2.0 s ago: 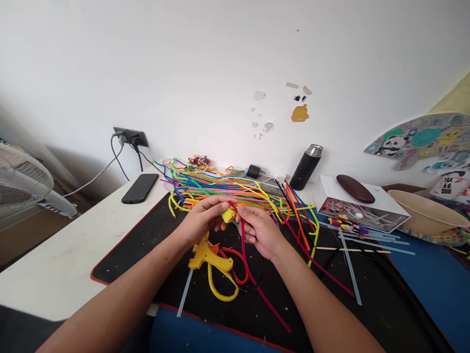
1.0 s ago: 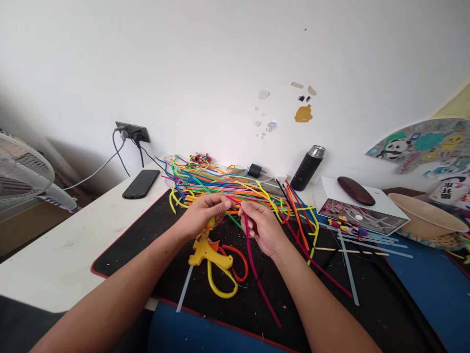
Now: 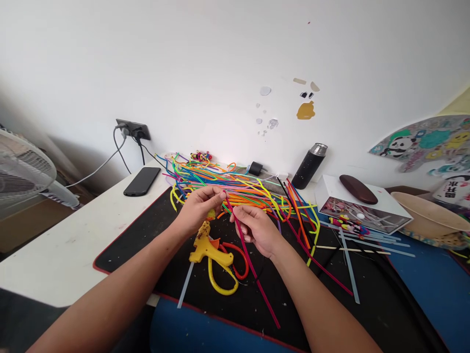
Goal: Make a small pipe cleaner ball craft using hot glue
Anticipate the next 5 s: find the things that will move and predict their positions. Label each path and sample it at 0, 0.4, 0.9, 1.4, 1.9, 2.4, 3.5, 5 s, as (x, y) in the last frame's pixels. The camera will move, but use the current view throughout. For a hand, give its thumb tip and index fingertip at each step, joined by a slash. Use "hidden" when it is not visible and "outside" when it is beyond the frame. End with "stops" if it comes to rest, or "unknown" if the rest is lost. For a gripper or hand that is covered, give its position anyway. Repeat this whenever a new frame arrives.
magenta pipe cleaner: (250, 261) (250, 265) (245, 256) (241, 251) (241, 245) (235, 250) (213, 232) (214, 238)
yellow pipe cleaner roll: (211, 214) (213, 216) (210, 209) (208, 207) (209, 213) (211, 214) (191, 206) (204, 203)
yellow hot glue gun: (206, 248) (206, 248) (206, 248) (206, 248) (206, 248) (206, 248) (205, 247) (249, 194)
left hand: (227, 194)/(225, 201) (229, 195)/(225, 203) (226, 189)/(222, 198) (222, 187)/(217, 196) (227, 194)/(225, 200) (228, 195)/(224, 202) (207, 184)/(207, 191) (217, 184)/(214, 193)
right hand: (232, 207)/(232, 222) (228, 210)/(231, 225) (228, 210)/(231, 226) (227, 210)/(228, 224) (231, 208)/(231, 222) (224, 213)/(226, 227) (210, 229)/(214, 233) (251, 193)/(242, 200)

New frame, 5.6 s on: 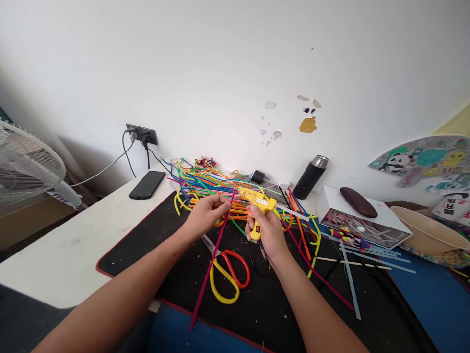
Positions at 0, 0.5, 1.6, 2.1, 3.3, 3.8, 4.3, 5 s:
right hand: (252, 204)/(250, 213) (250, 205)/(248, 217) (251, 205)/(249, 226) (250, 205)/(247, 225) (249, 205)/(248, 226) (251, 204)/(249, 224) (250, 205)/(250, 223) (247, 207)/(246, 226)

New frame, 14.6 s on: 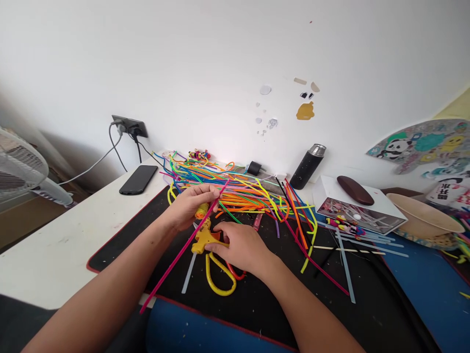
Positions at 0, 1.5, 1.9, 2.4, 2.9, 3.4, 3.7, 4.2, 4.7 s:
magenta pipe cleaner: (187, 243) (199, 259) (202, 254) (204, 253) (201, 256) (214, 262) (222, 267) (237, 273) (236, 277)
yellow pipe cleaner roll: (201, 211) (211, 225) (211, 207) (212, 227) (215, 229) (220, 214) (224, 201) (227, 199) (231, 202)
left hand: (222, 193)/(217, 200) (237, 211)/(229, 221) (222, 190)/(223, 194) (238, 215)/(230, 218) (239, 216)/(232, 226) (231, 200)/(230, 206) (230, 205)/(229, 195) (230, 208)/(233, 193) (227, 199)/(235, 195)
right hand: (206, 244)/(213, 235) (234, 205)/(237, 210) (236, 205)/(240, 210) (237, 203)/(241, 209) (236, 203)/(236, 210) (240, 200)/(242, 210) (235, 203)/(237, 213) (227, 208)/(233, 221) (224, 213)/(230, 224)

